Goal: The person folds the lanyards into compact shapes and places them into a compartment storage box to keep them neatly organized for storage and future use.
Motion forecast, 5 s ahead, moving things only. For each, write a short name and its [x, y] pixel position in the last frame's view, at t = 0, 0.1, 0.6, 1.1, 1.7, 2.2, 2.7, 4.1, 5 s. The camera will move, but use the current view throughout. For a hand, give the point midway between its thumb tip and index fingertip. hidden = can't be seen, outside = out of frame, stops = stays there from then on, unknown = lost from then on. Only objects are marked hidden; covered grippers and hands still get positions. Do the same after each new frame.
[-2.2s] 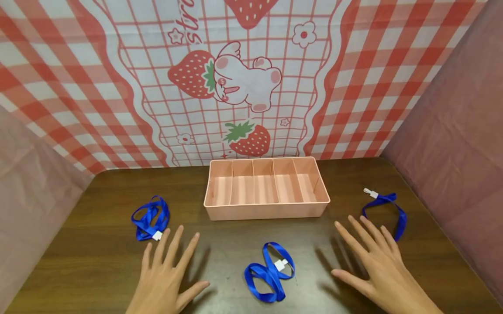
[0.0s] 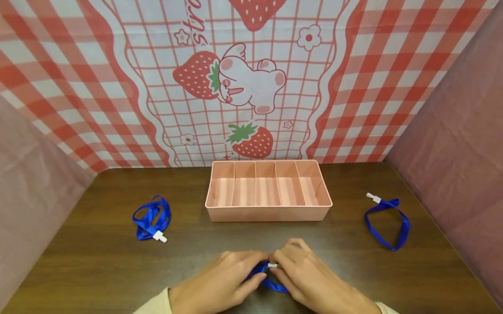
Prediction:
blue lanyard with white clip: [269, 275] [271, 279] [273, 276] [263, 269] [269, 275] [269, 275] [271, 276] [290, 250] [286, 254]
left hand: [273, 266] [274, 263] [276, 247] [276, 238] [265, 242] [270, 245] [268, 250] [241, 235] [216, 235]
right hand: [273, 266] [274, 264] [281, 240] [267, 243] [273, 257] [278, 258] [275, 258] [308, 256] [323, 265]

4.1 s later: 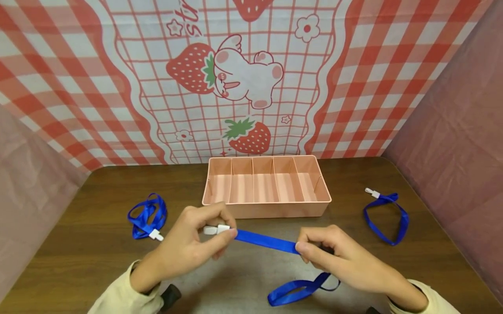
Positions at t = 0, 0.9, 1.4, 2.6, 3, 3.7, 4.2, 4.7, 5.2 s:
blue lanyard with white clip: [289, 248] [285, 251] [278, 252] [267, 240] [259, 238] [257, 245] [258, 243] [259, 237] [260, 238]
left hand: [239, 233] [213, 233] [200, 230] [188, 226] [180, 219] [176, 217] [175, 218] [175, 216] [181, 219]
right hand: [308, 253] [323, 262] [325, 269] [308, 244] [318, 251] [322, 263] [321, 267] [326, 258] [331, 255]

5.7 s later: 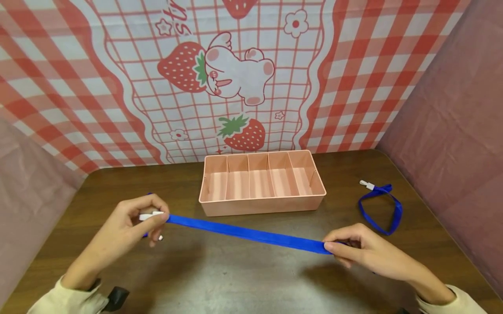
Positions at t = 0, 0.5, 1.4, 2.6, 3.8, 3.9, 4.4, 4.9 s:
blue lanyard with white clip: [253, 235] [253, 233] [257, 235] [247, 248] [245, 280] [246, 280] [245, 293] [247, 283]
left hand: [174, 217] [169, 216] [163, 223] [147, 239] [167, 253] [168, 254] [191, 270] [214, 261]
right hand: [333, 251] [344, 250] [365, 245] [362, 250] [350, 265] [350, 263] [324, 263] [305, 255]

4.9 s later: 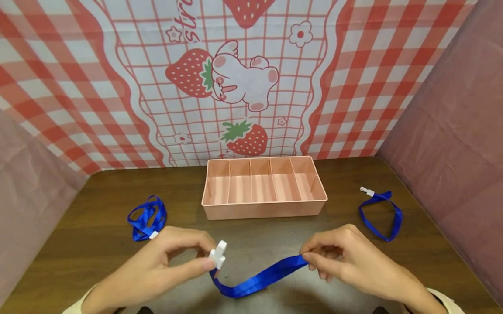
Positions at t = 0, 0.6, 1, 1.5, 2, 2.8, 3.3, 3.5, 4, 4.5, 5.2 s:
blue lanyard with white clip: [251, 285] [242, 273] [262, 280] [252, 279] [254, 265] [238, 282] [241, 275] [242, 273] [257, 253] [266, 249] [278, 237]
left hand: [220, 263] [248, 252] [268, 263] [268, 261] [280, 256] [270, 261] [268, 257] [269, 256] [268, 257] [263, 256] [259, 253]
right hand: [308, 259] [273, 250] [269, 242] [265, 253] [266, 247] [271, 250] [269, 251] [271, 251] [283, 249] [294, 241] [313, 226]

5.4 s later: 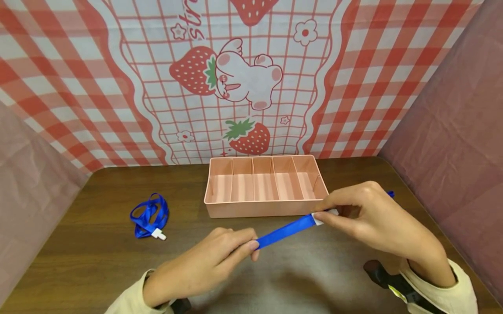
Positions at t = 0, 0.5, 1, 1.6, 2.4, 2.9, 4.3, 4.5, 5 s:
blue lanyard with white clip: [283, 232] [286, 228] [286, 227] [282, 223] [265, 245] [261, 252] [251, 255] [251, 255] [255, 245]
left hand: [261, 250] [259, 249] [254, 249] [251, 247] [241, 280] [245, 275] [256, 251] [257, 251] [264, 246]
right hand: [321, 219] [327, 210] [328, 206] [331, 200] [301, 217] [288, 234] [261, 251] [259, 253] [271, 237]

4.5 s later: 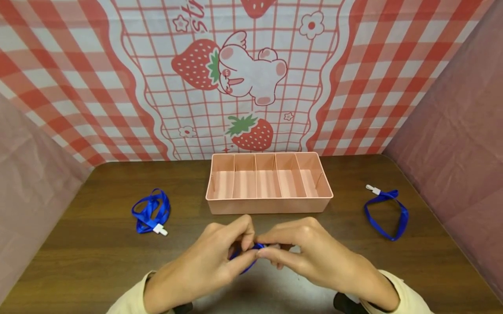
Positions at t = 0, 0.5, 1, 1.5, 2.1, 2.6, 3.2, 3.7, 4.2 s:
blue lanyard with white clip: [253, 253] [257, 243] [264, 227] [264, 223] [271, 228] [270, 232] [272, 239] [269, 239] [264, 265]
left hand: [259, 249] [267, 244] [257, 234] [251, 230] [252, 234] [255, 233] [251, 249] [257, 251] [254, 294]
right hand: [261, 251] [273, 236] [289, 223] [295, 221] [301, 221] [299, 225] [298, 233] [290, 230] [283, 250]

